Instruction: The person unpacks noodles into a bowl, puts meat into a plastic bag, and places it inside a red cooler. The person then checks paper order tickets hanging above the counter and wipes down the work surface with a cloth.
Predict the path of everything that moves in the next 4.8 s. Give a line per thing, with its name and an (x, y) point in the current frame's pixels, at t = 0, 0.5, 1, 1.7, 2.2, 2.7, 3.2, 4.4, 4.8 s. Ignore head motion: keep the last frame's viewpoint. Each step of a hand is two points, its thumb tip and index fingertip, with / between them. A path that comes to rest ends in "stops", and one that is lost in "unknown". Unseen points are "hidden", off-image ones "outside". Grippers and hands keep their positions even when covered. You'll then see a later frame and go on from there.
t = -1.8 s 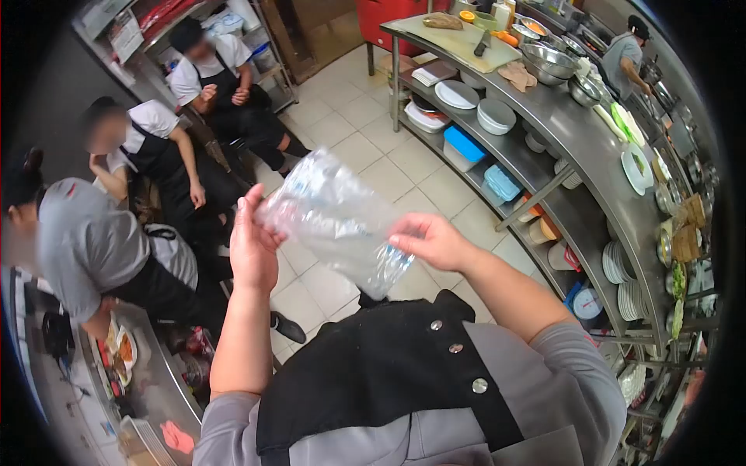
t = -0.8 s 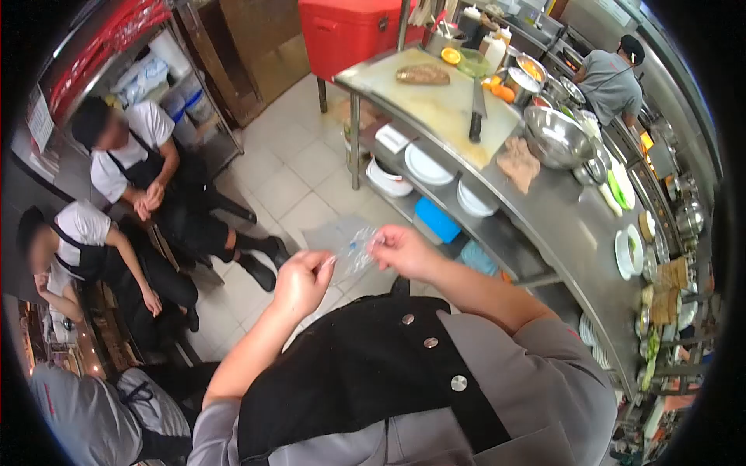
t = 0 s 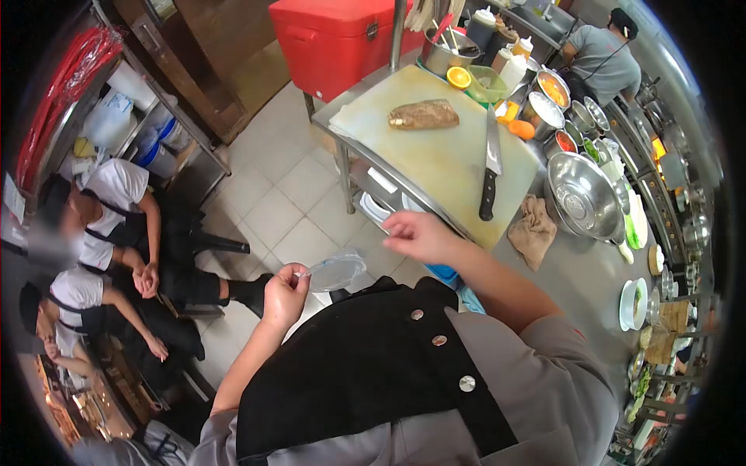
clear plastic bag: (335, 271) (290, 241) (273, 188) (303, 99) (362, 79) (384, 75) (406, 68) (438, 136) (370, 152)
brown piece of meat: (423, 115) (419, 115) (423, 123) (407, 122) (386, 123) (397, 123) (388, 79) (438, 147) (378, 157)
left hand: (307, 277)/(304, 276) (263, 241)/(265, 246) (233, 183)/(235, 186) (276, 100)/(268, 101) (376, 91)/(375, 82) (369, 107)/(410, 56) (415, 99)/(402, 36) (443, 110)/(439, 104) (338, 125)/(351, 148)
right hand: (387, 243)/(386, 228) (432, 132)/(432, 105) (446, 129)/(434, 102) (443, 112)/(420, 113) (411, 110)/(396, 111) (438, 113)/(408, 110) (432, 40)/(409, 82) (436, 102)/(435, 101) (403, 170)/(383, 126)

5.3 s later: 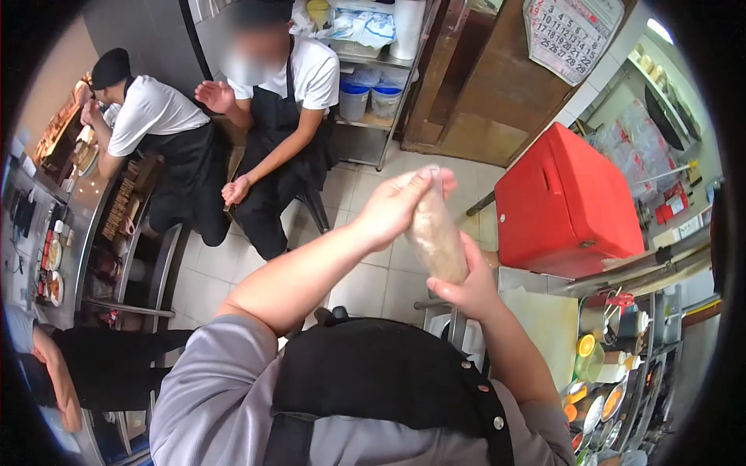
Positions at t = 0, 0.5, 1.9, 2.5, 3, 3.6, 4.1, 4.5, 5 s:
clear plastic bag: (435, 231) (415, 122) (538, 85) (616, 151) (599, 148) (593, 110) (576, 69) (586, 118) (601, 102)
brown piece of meat: (437, 239) (423, 136) (537, 86) (614, 152) (598, 148) (592, 110) (576, 69) (585, 118) (601, 102)
left hand: (425, 166)/(447, 173) (369, 75)/(379, 79) (549, 64)/(542, 71) (640, 129)/(629, 131) (622, 146)/(618, 149) (617, 101)/(618, 109) (603, 54)/(609, 67) (628, 110)/(619, 117) (645, 111)/(633, 118)
right hand: (432, 281)/(449, 230) (428, 174)/(429, 152) (528, 96)/(547, 93) (598, 155)/(619, 166) (588, 148)/(587, 152) (575, 110)/(594, 137) (557, 70)/(579, 96) (575, 126)/(580, 146) (574, 100)/(599, 100)

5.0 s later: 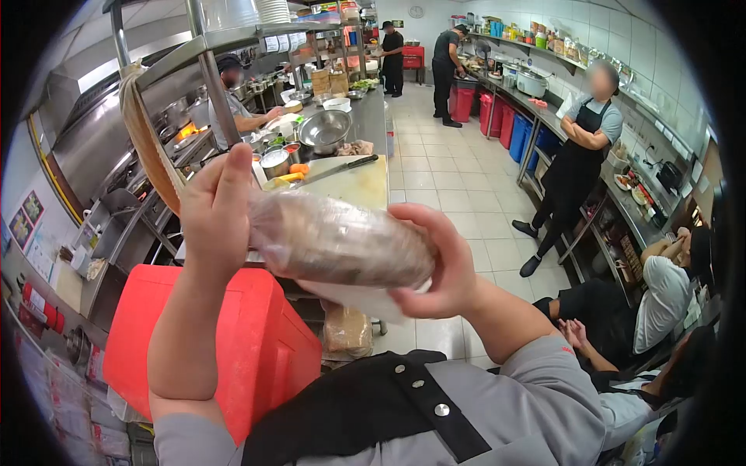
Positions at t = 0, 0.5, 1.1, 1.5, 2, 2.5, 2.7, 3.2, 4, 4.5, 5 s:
clear plastic bag: (340, 247) (315, 219) (331, 241) (310, 256) (314, 297) (311, 296) (323, 311) (331, 330) (201, 417) outside outside
brown piece of meat: (345, 243) (319, 222) (331, 241) (310, 256) (317, 297) (313, 299) (328, 306) (332, 318) (210, 410) outside outside
red cooler lid: (186, 344) (186, 344) (186, 344) (186, 344) (186, 344) (186, 344) (186, 344) (186, 344) (186, 344) (183, 371) (169, 362)
left hand: (238, 153)/(246, 198) (235, 137)/(250, 155) (280, 152)/(269, 184) (283, 154)/(260, 188) (270, 234)/(264, 266) (290, 230)/(272, 258) (299, 237)/(277, 261) (300, 256)/(293, 282) (148, 398)/(169, 387) unknown
right hand: (391, 290)/(389, 210) (357, 251)/(352, 190) (373, 258)/(347, 243) (358, 273)/(340, 222) (343, 333)/(334, 279) (336, 337)/(325, 283) (366, 297)/(323, 302) (357, 335)/(325, 312) (234, 382)/(235, 397) outside outside/(232, 458)

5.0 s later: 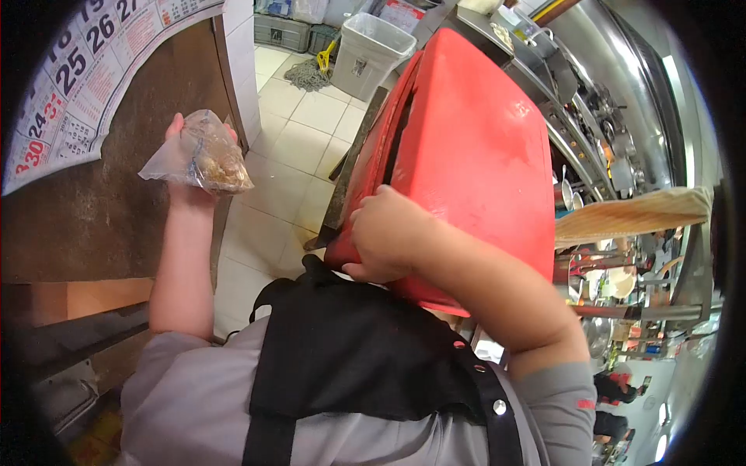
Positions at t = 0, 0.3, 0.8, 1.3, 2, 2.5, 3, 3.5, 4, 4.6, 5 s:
clear plastic bag: (200, 156) (252, 144) (434, 158) (410, 170) hidden hidden hidden hidden hidden hidden hidden
brown piece of meat: (217, 163) (266, 152) (433, 162) hidden hidden hidden hidden hidden hidden hidden hidden
red cooler lid: (478, 163) (560, 142) (601, 258) (594, 270) (497, 220) (548, 297) stops
beige wiping cloth: (572, 360) (572, 360) (572, 360) (572, 360) (572, 360) (572, 360) (572, 360) (572, 360) (572, 360) (569, 360) (566, 392)
left hand: (177, 118)/(210, 120) (241, 96)/(273, 109) (467, 136)/(439, 99) (428, 158)/(420, 142) (368, 101)/(353, 102) (519, 131)/(519, 112) (540, 367)/(555, 351) (536, 420)/(545, 408) (563, 405)/(567, 398) (575, 368)/(579, 354) (567, 398)/(572, 394)
right hand: (356, 267)/(378, 246) (542, 278)/(553, 256) (662, 260)/(669, 231) (647, 272)/(653, 257) (467, 345)/(474, 331) (423, 386)/(426, 378) (442, 441)/(445, 434) outside outside outside outside

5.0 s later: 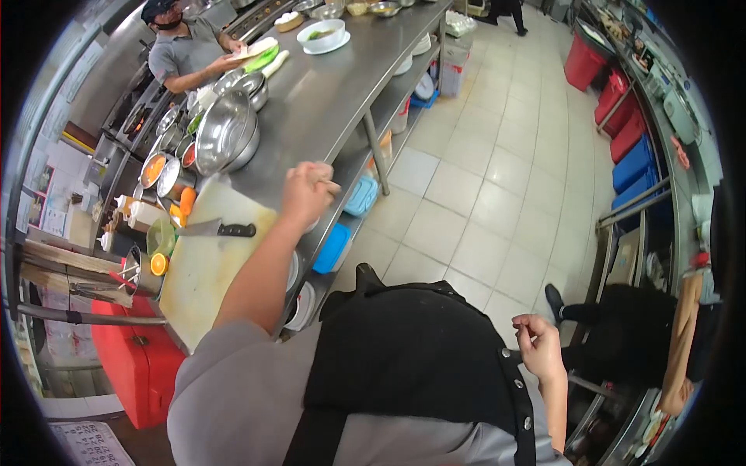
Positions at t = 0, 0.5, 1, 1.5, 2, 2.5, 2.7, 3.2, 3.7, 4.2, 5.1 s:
beige wiping cloth: (317, 177) (300, 125) (424, 45) (367, 33) (388, 25) (469, 20) (456, 17) (418, 25) (319, 143) (459, 55) (370, 265)
left hand: (317, 183)/(313, 168) (319, 118)/(303, 108) (433, 42)/(433, 41) (374, 27)/(358, 22) (399, 28)/(389, 21) (466, 18)/(467, 18) (456, 9)/(455, 6) (426, 30)/(418, 23) (344, 123)/(322, 129) (454, 49)/(451, 51) (357, 257)/(361, 263)
right hand: (523, 329)/(517, 323) (539, 234)/(535, 229) (525, 121)/(523, 123) (520, 102)/(517, 102) (530, 69)/(528, 71) (518, 56)/(514, 57) (511, 47)/(508, 49) (496, 43)/(495, 46) (492, 55)/(488, 57) (479, 58)/(474, 60) (371, 82)/(354, 73)

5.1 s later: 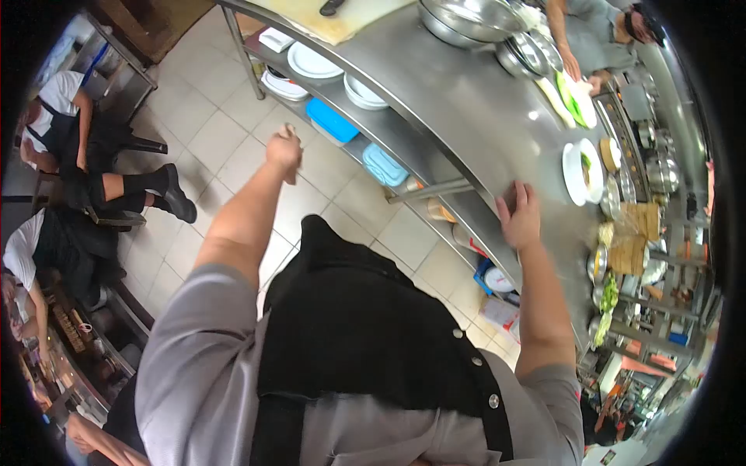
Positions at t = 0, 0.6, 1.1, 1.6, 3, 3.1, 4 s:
beige wiping cloth: (289, 149) (315, 100) (412, 174) hidden (413, 31) stops
left hand: (296, 134)/(291, 139) (327, 101)/(323, 102) (421, 187)/(418, 183) (298, 213)/(299, 205) (404, 46)/(396, 28) stops
right hand: (506, 198)/(523, 181) (497, 195)/(518, 177) (496, 198)/(518, 177) (498, 202)/(519, 181) (503, 203)/(525, 187) (504, 202)/(526, 186) (570, 203)/(574, 206)

